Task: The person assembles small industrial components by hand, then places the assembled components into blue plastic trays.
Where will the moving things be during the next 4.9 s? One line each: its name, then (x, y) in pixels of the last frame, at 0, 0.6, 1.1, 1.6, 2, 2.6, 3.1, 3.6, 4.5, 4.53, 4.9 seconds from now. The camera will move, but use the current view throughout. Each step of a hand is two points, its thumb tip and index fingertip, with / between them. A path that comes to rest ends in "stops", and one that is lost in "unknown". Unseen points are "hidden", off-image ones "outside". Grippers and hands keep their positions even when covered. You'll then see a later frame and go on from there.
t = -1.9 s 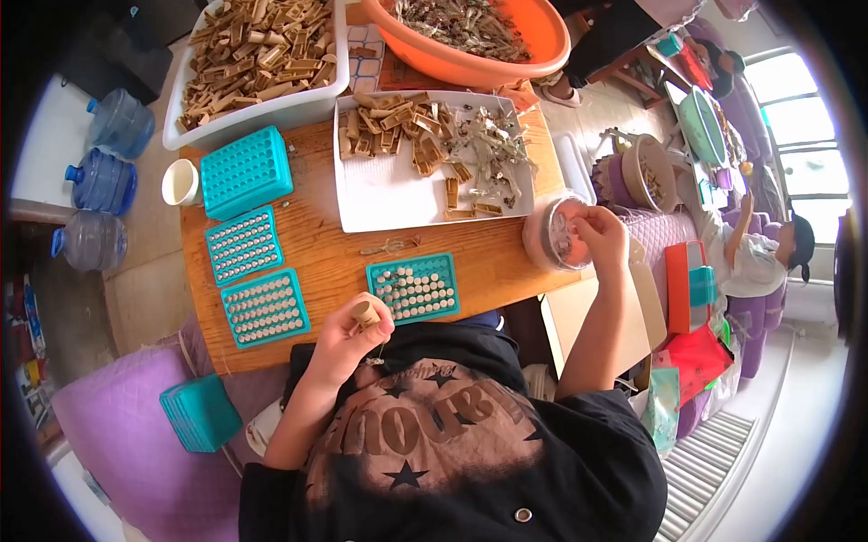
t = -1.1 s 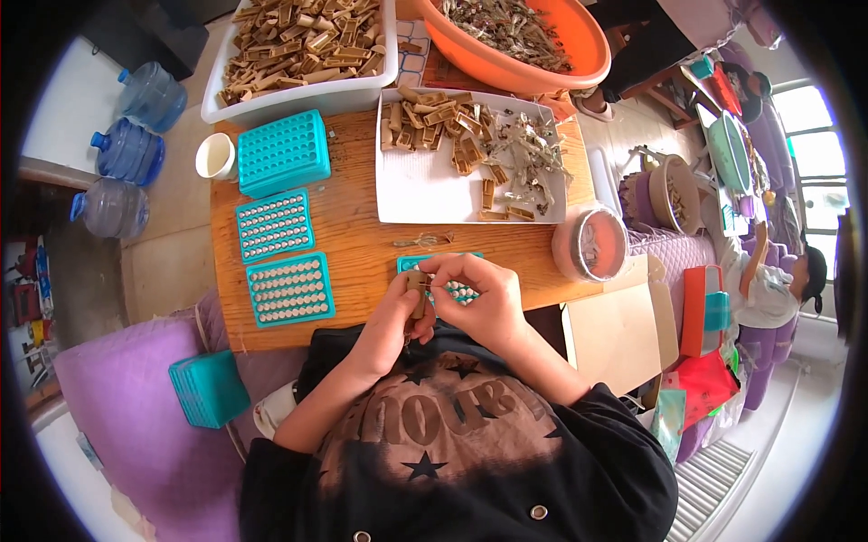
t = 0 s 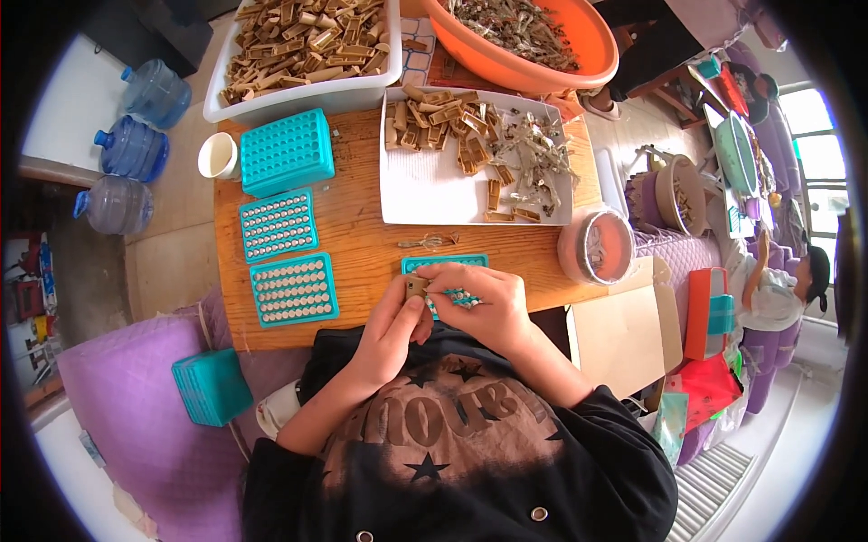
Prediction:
tan cork-shaped light assembly: (415, 290) (654, 196) hidden hidden hidden hidden hidden hidden hidden hidden hidden
tan plastic battery housing: hidden hidden hidden (430, 381) (418, 359) (400, 326) (385, 298) (392, 303) (385, 316) stops
bundled LED wire with switch: hidden hidden hidden hidden (542, 159) (424, 333) (430, 343) (455, 365) (434, 302) (433, 302) (428, 306)
left hand: (417, 294)/(431, 298) (421, 156)/(412, 136) (416, 227)/(417, 226) (430, 367)/(450, 365) (373, 319)/(392, 323) (407, 258)/(429, 263) (410, 287)/(422, 286) (421, 299)/(423, 288) (428, 314)/(425, 300) (427, 313)/(424, 299) (417, 311)/(411, 301)
right hand: (440, 294)/(436, 285) (667, 207)/(669, 201) (630, 206)/(631, 200) (537, 200)/(537, 190) (546, 170)/(548, 166) (450, 328)/(446, 320) (449, 331)/(445, 326) (466, 354)/(461, 352) (440, 319)/(442, 311) (440, 318)/(441, 309) (435, 312)/(437, 293)

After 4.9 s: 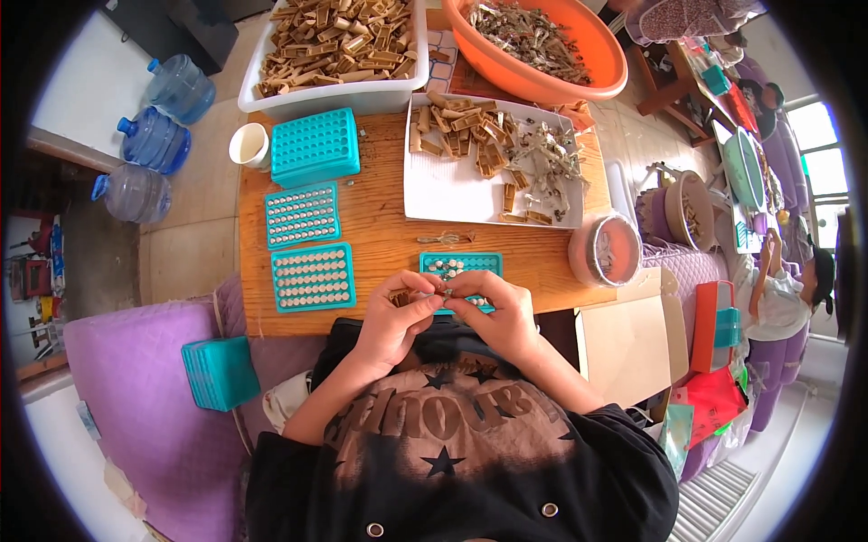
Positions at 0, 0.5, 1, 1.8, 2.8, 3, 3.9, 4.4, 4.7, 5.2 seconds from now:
tan plastic battery housing: (401, 298) (401, 292) (413, 293) (432, 300) (419, 290) (426, 291) (423, 294) (428, 292) (431, 289) (438, 283)
bundled LED wire with switch: (445, 294) (426, 343) (428, 346) (427, 341) (427, 332) (434, 331) (427, 329) (429, 329) (436, 330) (449, 333)
left hand: (434, 299)/(429, 289) (367, 280)/(401, 248) (393, 290)/(412, 247) (438, 302)/(447, 289) (410, 282)/(426, 270) (420, 285)/(433, 272) (415, 281)/(434, 278) (422, 282)/(438, 270) (433, 293)/(440, 269) (437, 294)/(442, 263)
right hand: (451, 301)/(454, 282) (414, 302)/(414, 297) (418, 306)/(423, 287) (444, 293)/(439, 281) (466, 280)/(467, 270) (449, 285)/(450, 276) (483, 279)/(483, 267) (462, 283)/(463, 276) (444, 291)/(444, 279) (448, 284)/(447, 255)

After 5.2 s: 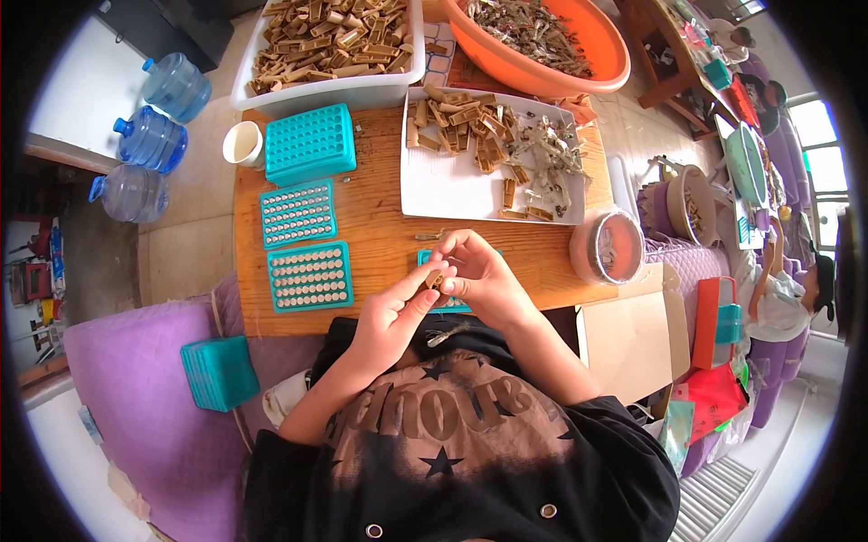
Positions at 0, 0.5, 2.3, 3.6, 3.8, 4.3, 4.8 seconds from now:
tan plastic battery housing: (435, 282) (426, 280) (396, 271) (401, 272) (403, 268) stops
bundled LED wire with switch: (448, 333) hidden (421, 316) (421, 320) (424, 314) (427, 317) hidden
tan plastic housing cover: hidden hidden hidden (414, 246) (418, 256) (420, 260) (412, 265)
tan plastic half shell: hidden hidden (459, 194) (475, 188) stops
left hand: (435, 294)/(440, 261) (414, 279)/(425, 253) (379, 266)/(391, 246) (386, 267)/(399, 243) (386, 265)/(398, 243) (392, 271)/(398, 249) (403, 272)/(403, 243)
right hand: (445, 283)/(445, 253) (442, 303)/(448, 260) (473, 198)/(470, 190) (439, 253)/(430, 240) (429, 280)/(427, 252) (424, 279)/(431, 250) (415, 282)/(420, 253)

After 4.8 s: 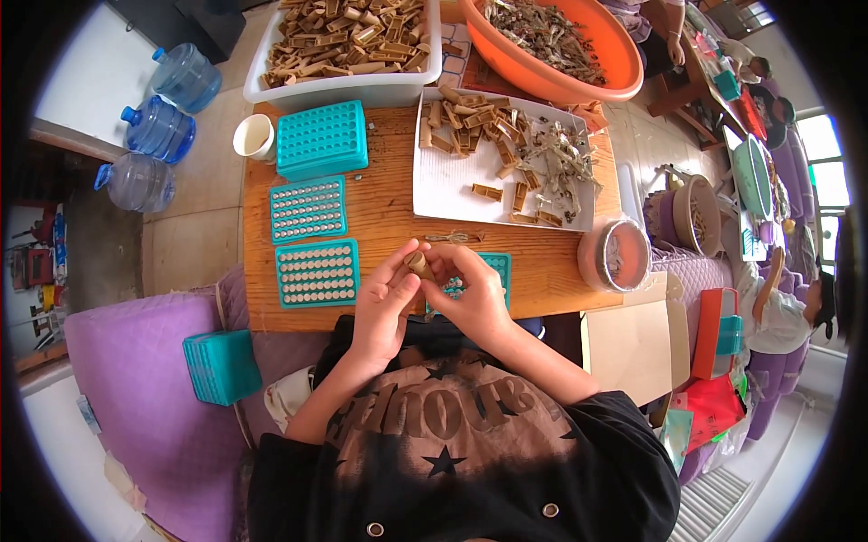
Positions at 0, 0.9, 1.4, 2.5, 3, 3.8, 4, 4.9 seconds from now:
tan plastic battery housing: (416, 267) (419, 290) (428, 291) (451, 324) (436, 291) (395, 301) (370, 304) (395, 298)
bundled LED wire with switch: hidden hidden hidden (495, 292) (508, 278) (406, 347) (387, 344) (394, 339)
tan plastic housing cover: (423, 267) (424, 288) (432, 287) (451, 324) (436, 289) (395, 301) (370, 304) (395, 298)
left hand: (414, 274)/(414, 245) (434, 298)/(433, 265) (440, 296)/(431, 268) (452, 330)/(461, 306) (448, 299)/(440, 271) (371, 281)/(401, 313) (343, 283)/(383, 317) (383, 272)/(406, 301)
right hand: (426, 283)/(432, 255) (428, 302)/(427, 275) (427, 298)/(425, 259) (440, 351)/(431, 298) (454, 299)/(454, 272) (605, 135)/(600, 129) (653, 148)/(646, 167) (617, 255)/(614, 244)

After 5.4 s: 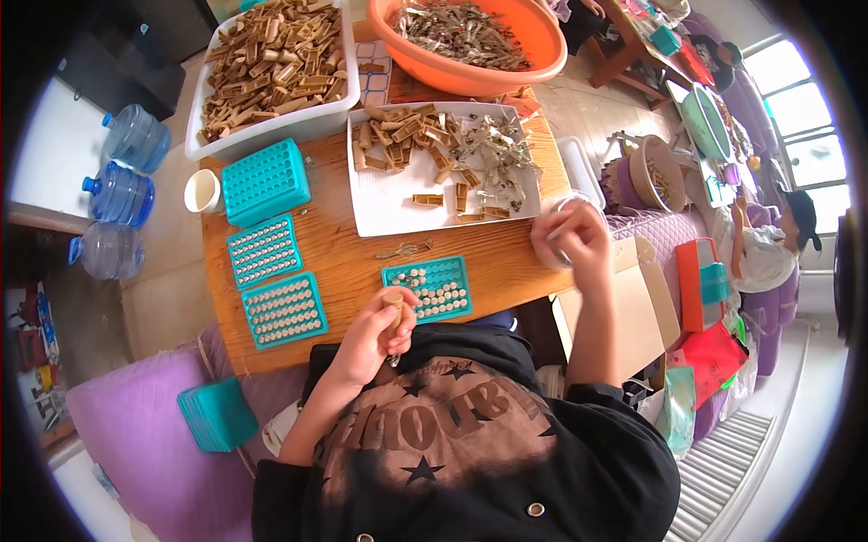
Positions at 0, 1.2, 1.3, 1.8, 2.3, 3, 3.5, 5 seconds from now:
tan plastic battery housing: (392, 312) (392, 307) (391, 306) (394, 296) (398, 295) (400, 296) (576, 194) hidden
tan plastic housing cover: (392, 312) (392, 307) (391, 306) (394, 296) (398, 295) (400, 296) (576, 194) hidden
left hand: (394, 306)/(412, 305) (384, 301)/(401, 297) (385, 300)/(400, 296) (392, 301)/(405, 301) (393, 298)/(403, 306) (394, 300)/(408, 308) (356, 294)/(391, 264) (374, 321)/(383, 333)
right hand: (559, 235)/(562, 235) (408, 303)/(415, 296) (410, 301)/(414, 295) (411, 302)/(412, 291) (411, 303)/(415, 288) (414, 305)/(414, 296) (588, 200)/(584, 184) (461, 170)/(459, 156)

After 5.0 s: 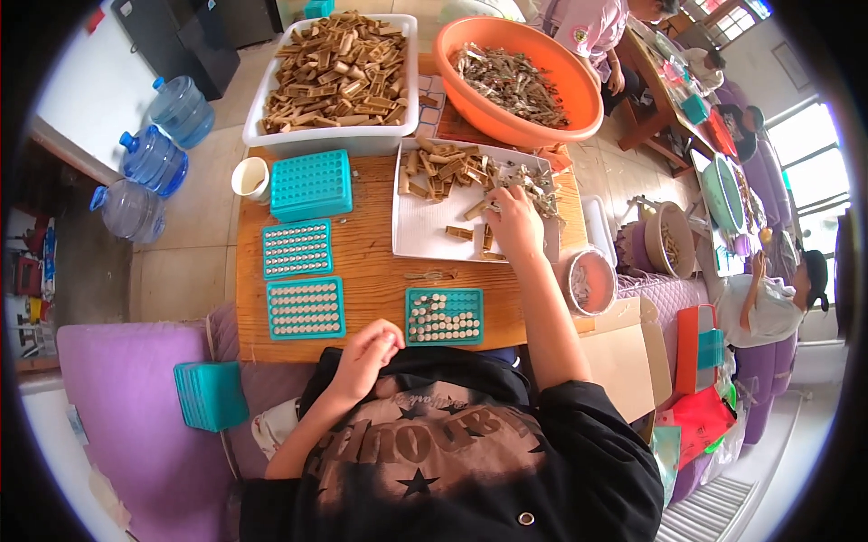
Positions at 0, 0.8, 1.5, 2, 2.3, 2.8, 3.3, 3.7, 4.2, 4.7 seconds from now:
tan plastic battery housing: hidden (395, 303) (408, 321) (406, 311) (401, 310) (416, 298) (413, 303) (421, 315) (432, 320) (411, 297)
bundled LED wire with switch: (496, 203) (450, 296) (444, 319) (441, 314) (447, 333) (411, 337) (412, 344) (429, 350) (443, 360) hidden
left hand: (392, 334)/(398, 347) (419, 300)/(424, 293) (444, 328)/(436, 311) (435, 316)/(433, 305) (397, 302)/(410, 293) (414, 307)/(416, 277) (416, 315)/(419, 278) (423, 327)/(434, 290) (433, 333)/(438, 297) (399, 295)/(400, 273)
right hand: (491, 211)/(491, 198) (448, 307)/(444, 302) (454, 321)/(451, 310) (445, 322)/(445, 306) (452, 310)/(455, 300) (430, 301)/(431, 298) (427, 312)/(427, 308) (428, 331)/(430, 316) (435, 328)/(431, 316) (428, 313)/(435, 307)

